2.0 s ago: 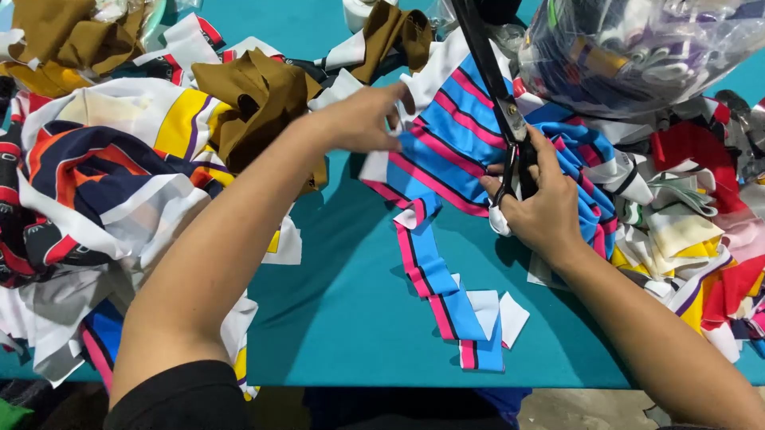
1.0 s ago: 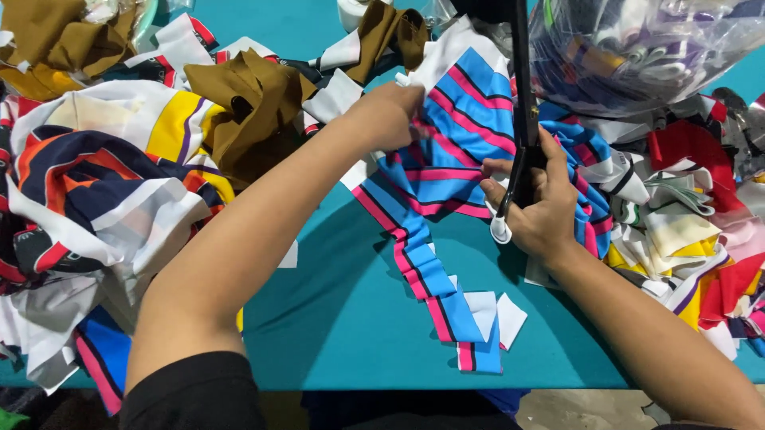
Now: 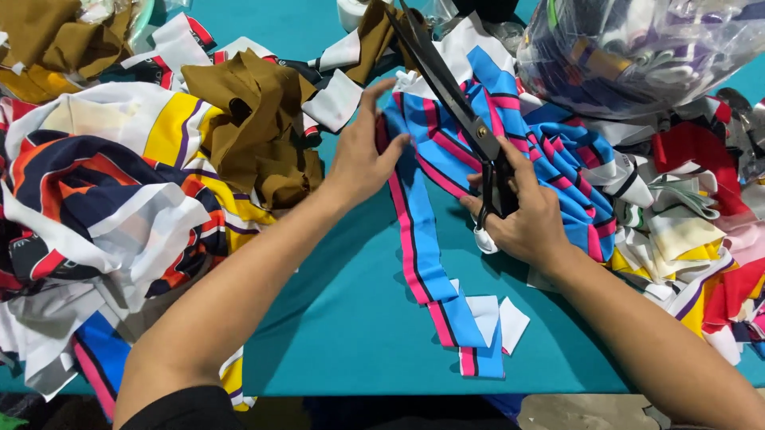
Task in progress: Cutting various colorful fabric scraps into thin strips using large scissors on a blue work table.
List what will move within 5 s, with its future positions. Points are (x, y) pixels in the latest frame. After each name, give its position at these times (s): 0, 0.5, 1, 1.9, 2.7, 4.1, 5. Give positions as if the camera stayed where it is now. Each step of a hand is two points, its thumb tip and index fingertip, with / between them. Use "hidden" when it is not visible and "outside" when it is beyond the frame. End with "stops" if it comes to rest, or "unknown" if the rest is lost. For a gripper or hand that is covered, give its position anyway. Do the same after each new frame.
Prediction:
large black scissors: (480, 136) (497, 123) (483, 116) (486, 113) (493, 233) (438, 205) (442, 208)
blue and pink striped fabric: (514, 149) (491, 146) (479, 142) (472, 138) (496, 159) (508, 158) (508, 160)
left hand: (410, 133)/(395, 84) (400, 141)/(423, 111) (411, 133)/(421, 123) (415, 147)/(422, 122) (403, 133)/(395, 87) (407, 150)/(396, 77) (410, 158)/(393, 81)
right hand: (466, 205)/(498, 140) (491, 207)/(518, 138) (474, 188)/(496, 127) (480, 193)/(509, 131) (551, 290)/(498, 239) (480, 266)/(431, 219) (461, 266)/(436, 226)

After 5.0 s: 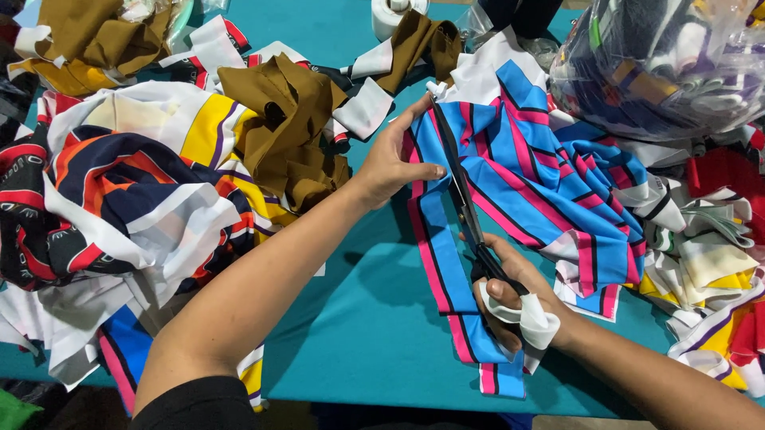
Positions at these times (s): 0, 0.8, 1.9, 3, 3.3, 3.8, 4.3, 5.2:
left hand: (439, 170)/(425, 92) (445, 180)/(428, 91) (448, 174)/(434, 96) (448, 161)/(432, 85) (453, 164)/(431, 86) (453, 167)/(430, 86) (457, 177)/(433, 93) (418, 97)/(379, 147)
right hand: (489, 281)/(461, 239) (481, 287)/(462, 240) (472, 283)/(460, 258) (482, 290)/(461, 259) (483, 287)/(462, 257) (479, 288)/(462, 257) stops

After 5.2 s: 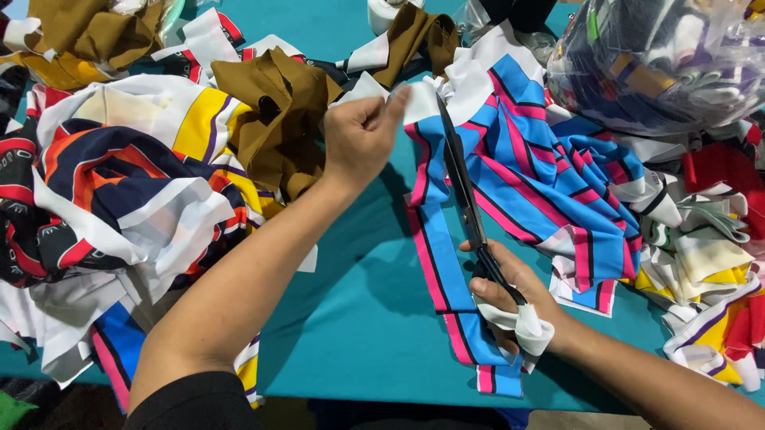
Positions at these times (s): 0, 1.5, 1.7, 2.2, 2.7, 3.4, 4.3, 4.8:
large black scissors: (470, 217) (595, 190) (621, 150) (597, 137) (582, 163) (607, 143) (603, 137) (551, 167)
blue and pink striped fabric: (538, 172) (525, 168) (519, 158) (529, 169) (530, 144) (534, 175) (527, 175) (514, 179)
blue and pink fabric strip: (435, 251) (432, 251) (432, 247) (443, 267) (453, 285) (443, 277) stops
left hand: (414, 90)/(375, 142) (412, 122)/(432, 109) (419, 119)/(433, 109) (493, 167)/(468, 159) (622, 245)/(617, 145) (495, 191)/(481, 149) (440, 175)/(416, 178) (458, 150)/(411, 158)
right hand: (473, 281)/(464, 251) (601, 267)/(643, 209) (580, 221)/(632, 167) (564, 198)/(624, 144) (571, 223)/(605, 167) (573, 204)/(622, 145) (578, 196)/(642, 142) (543, 227)/(573, 162)

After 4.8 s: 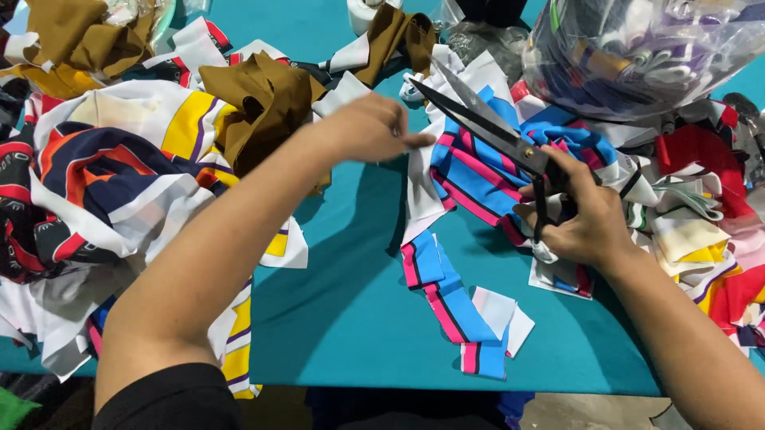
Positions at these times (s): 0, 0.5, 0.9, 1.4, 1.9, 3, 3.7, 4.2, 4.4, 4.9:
large black scissors: (526, 154) (538, 135) (542, 139) (540, 140) (532, 141) (579, 141) (522, 143) (533, 114) (499, 113) (483, 161)
blue and pink striped fabric: (490, 167) (496, 146) (492, 150) (491, 145) (490, 152) (516, 154) (496, 162) (491, 165) (494, 176) (508, 142)
blue and pink fabric strip: (430, 269) (423, 247) (430, 255) (423, 243) (432, 253) (434, 253) (428, 239) stops
left hand: (436, 141)/(392, 151) (358, 108)/(379, 87) (426, 219)/(416, 212) (404, 145)/(398, 132) (426, 193)/(426, 188) (471, 83)/(472, 56) (417, 121)/(404, 70) (411, 128)/(435, 129) (405, 152)/(438, 150) (406, 113)/(422, 103)
right hand: (522, 213)/(545, 148) (547, 192)/(569, 136) (544, 188)/(573, 137) (542, 193)/(565, 139) (533, 195)/(562, 139) (541, 194)/(591, 144) (525, 223)/(540, 147) (527, 174)/(552, 114) (520, 173)/(528, 95) (509, 205)/(474, 168)

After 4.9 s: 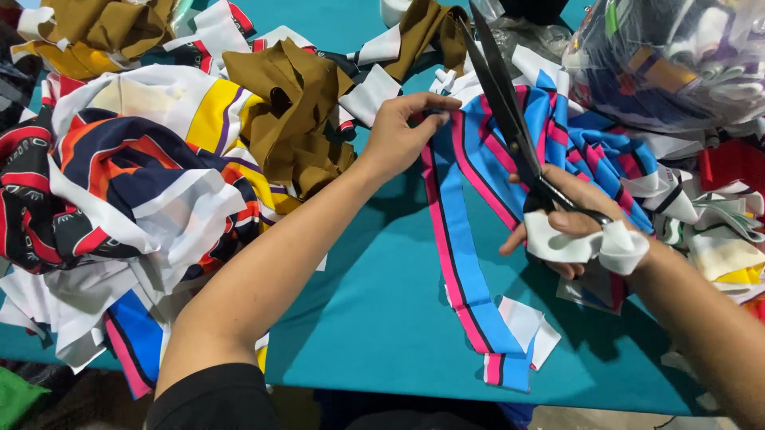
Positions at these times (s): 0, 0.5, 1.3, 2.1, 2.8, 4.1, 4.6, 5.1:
large black scissors: (528, 170) (529, 193) (499, 202) (494, 201) (495, 195) stops
blue and pink striped fabric: (550, 149) (566, 157) (576, 174) stops
left hand: (443, 113)/(460, 104) (434, 115)/(445, 77) (461, 136)/(455, 73) (449, 99)/(450, 101) (462, 108)/(466, 110) (468, 116)/(468, 108) (458, 139)/(459, 127) (454, 140)/(451, 143)
right hand: (557, 219)/(514, 176) (628, 235)/(552, 201) (546, 258)/(535, 313) (536, 262)/(487, 208) (534, 275)/(480, 218) (507, 268)/(479, 221) (520, 280)/(479, 222) (512, 275)/(479, 223)

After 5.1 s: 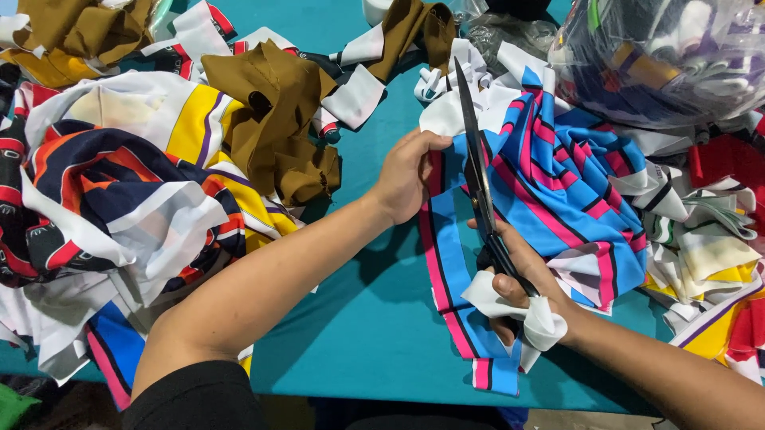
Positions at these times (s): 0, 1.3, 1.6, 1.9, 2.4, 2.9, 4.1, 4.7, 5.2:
large black scissors: (480, 196) (485, 198) (508, 166) (517, 154) (521, 168) stops
blue and pink striped fabric: (557, 179) (558, 180) (547, 158) stops
blue and pink fabric strip: (445, 253) (446, 261) (448, 267) (447, 269) (448, 273) (450, 280) (467, 311) (465, 312) (470, 293)
left hand: (440, 141)/(438, 144) (454, 165)/(448, 166) (478, 176)/(481, 169) (485, 202)/(462, 203) (490, 206)/(461, 205) (492, 199)/(466, 203) (615, 315)/(609, 315) (601, 330)/(613, 310) (519, 185)/(534, 197)
right hand: (496, 281)/(465, 227) (485, 265)/(470, 221) (512, 247)/(521, 163) (534, 231)/(541, 164) (550, 255)/(542, 209) (528, 195)/(540, 182) (489, 133)/(502, 126) (486, 149)/(498, 138) (617, 227)/(625, 157)

